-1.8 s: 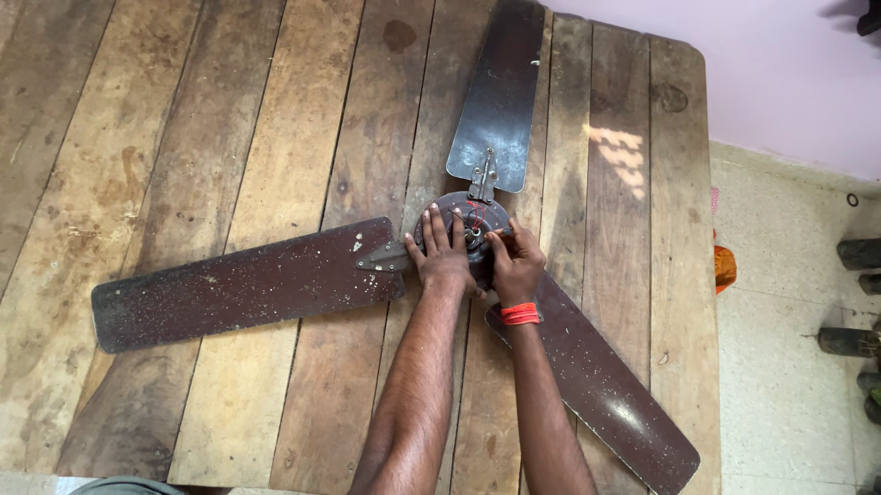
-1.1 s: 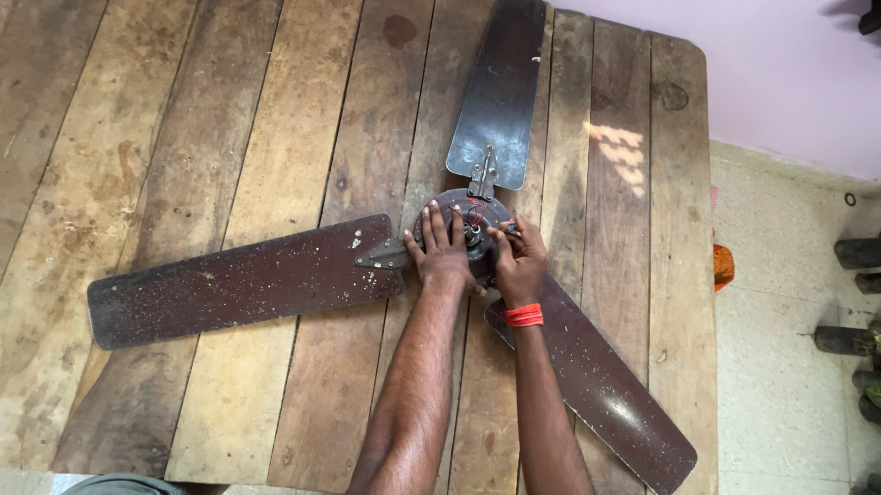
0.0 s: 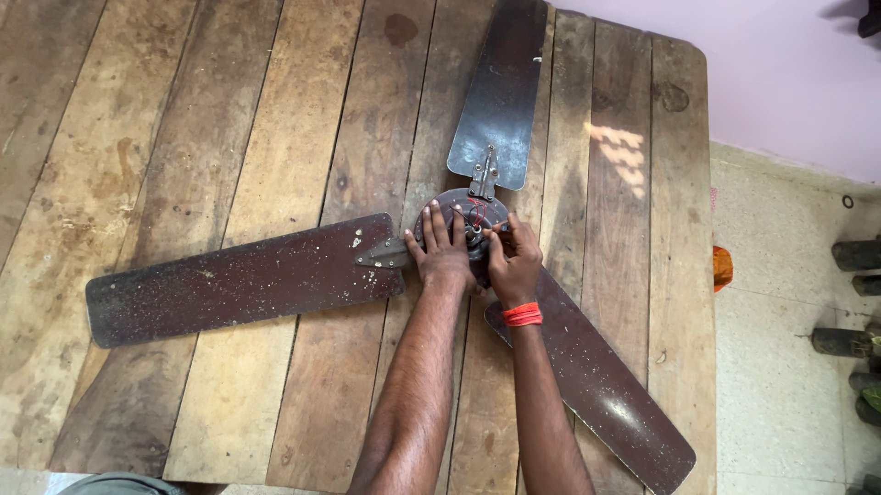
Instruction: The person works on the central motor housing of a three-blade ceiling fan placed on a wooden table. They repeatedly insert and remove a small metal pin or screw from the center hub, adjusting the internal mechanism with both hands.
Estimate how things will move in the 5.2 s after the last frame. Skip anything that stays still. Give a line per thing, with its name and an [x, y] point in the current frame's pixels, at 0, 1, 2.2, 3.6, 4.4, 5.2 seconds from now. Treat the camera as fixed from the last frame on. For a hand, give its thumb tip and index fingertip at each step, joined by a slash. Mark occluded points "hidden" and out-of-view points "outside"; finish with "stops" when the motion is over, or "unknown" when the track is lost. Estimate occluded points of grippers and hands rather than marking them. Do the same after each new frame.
small metal pin-like tool: [498, 230] [494, 234] [491, 225] [565, 251] [515, 342] [485, 276]
left hand: [482, 297]/[454, 208] [483, 297]/[455, 206] [484, 299]/[454, 209] [489, 299]/[454, 207] [485, 296]/[455, 206] [435, 297]/[432, 268]
right hand: [496, 234]/[506, 210] [490, 235]/[498, 215] [495, 243]/[490, 229] [558, 247]/[564, 242] [503, 334]/[507, 324] [473, 274]/[478, 261]

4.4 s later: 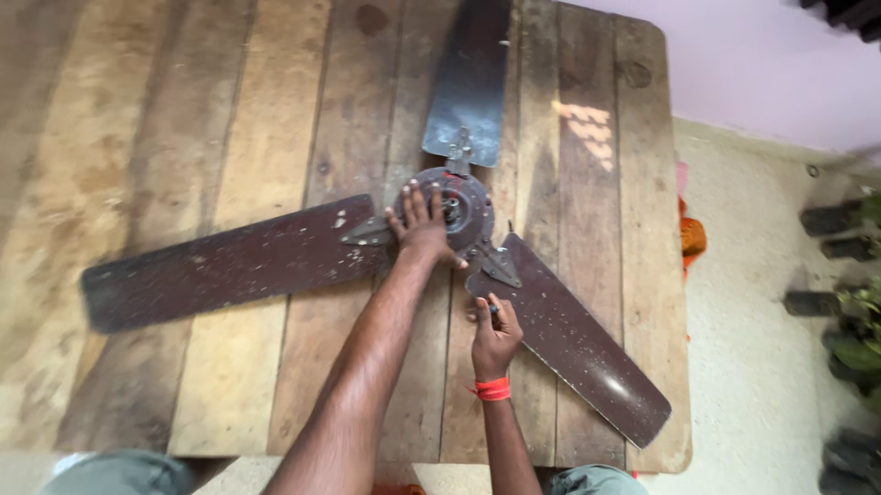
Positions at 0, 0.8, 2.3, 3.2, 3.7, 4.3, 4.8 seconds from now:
small metal pin-like tool: [493, 309] [460, 248] [448, 209] [442, 204] [441, 205] [440, 210] hidden
left hand: [463, 271]/[429, 186] [414, 272]/[409, 244] [431, 235]/[425, 222] [434, 213]/[435, 208] [441, 213]/[435, 210] [436, 211]/[439, 206] [439, 218]/[443, 214]
right hand: [481, 302]/[484, 293] [448, 247]/[452, 234] [443, 209]/[451, 204] [441, 201]/[452, 212] [438, 200]/[460, 214] [439, 214]/[459, 215] [446, 218]/[463, 218]

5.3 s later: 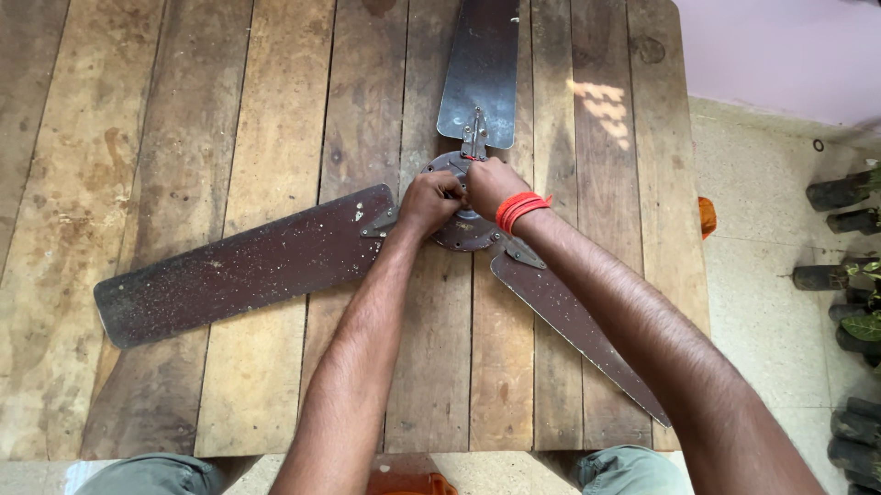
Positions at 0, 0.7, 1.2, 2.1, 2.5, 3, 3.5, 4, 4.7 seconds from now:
small metal pin-like tool: hidden [467, 189] [477, 195] [492, 203] [491, 205] [480, 201] [480, 197] [474, 194] [464, 194]
left hand: [466, 199]/[463, 194] [462, 195]/[461, 189] [466, 194]/[460, 194] [470, 260]/[445, 214] stops

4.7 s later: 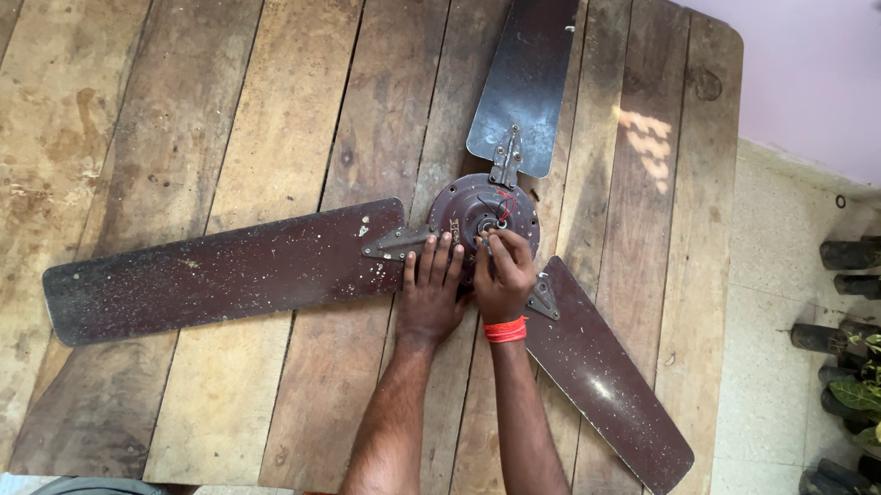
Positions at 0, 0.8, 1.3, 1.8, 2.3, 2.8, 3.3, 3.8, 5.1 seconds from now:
small metal pin-like tool: [487, 235] [498, 239] [499, 238] [504, 239] [509, 239] [496, 242] [496, 241] [479, 237] hidden
left hand: [475, 292]/[456, 245] [470, 294]/[455, 246] [472, 292]/[455, 245] [470, 293]/[455, 245] [473, 290]/[455, 243] [468, 284]/[458, 243] [474, 290]/[459, 240] [464, 243]/[466, 227] [475, 225]/[472, 221]
right hand: [482, 241]/[491, 232] [494, 243]/[504, 235] [493, 236]/[505, 235] [496, 235]/[508, 234] [502, 234]/[514, 231] [489, 239]/[499, 242] [492, 242]/[498, 237] [480, 238]/[483, 227] [477, 225]/[501, 231]

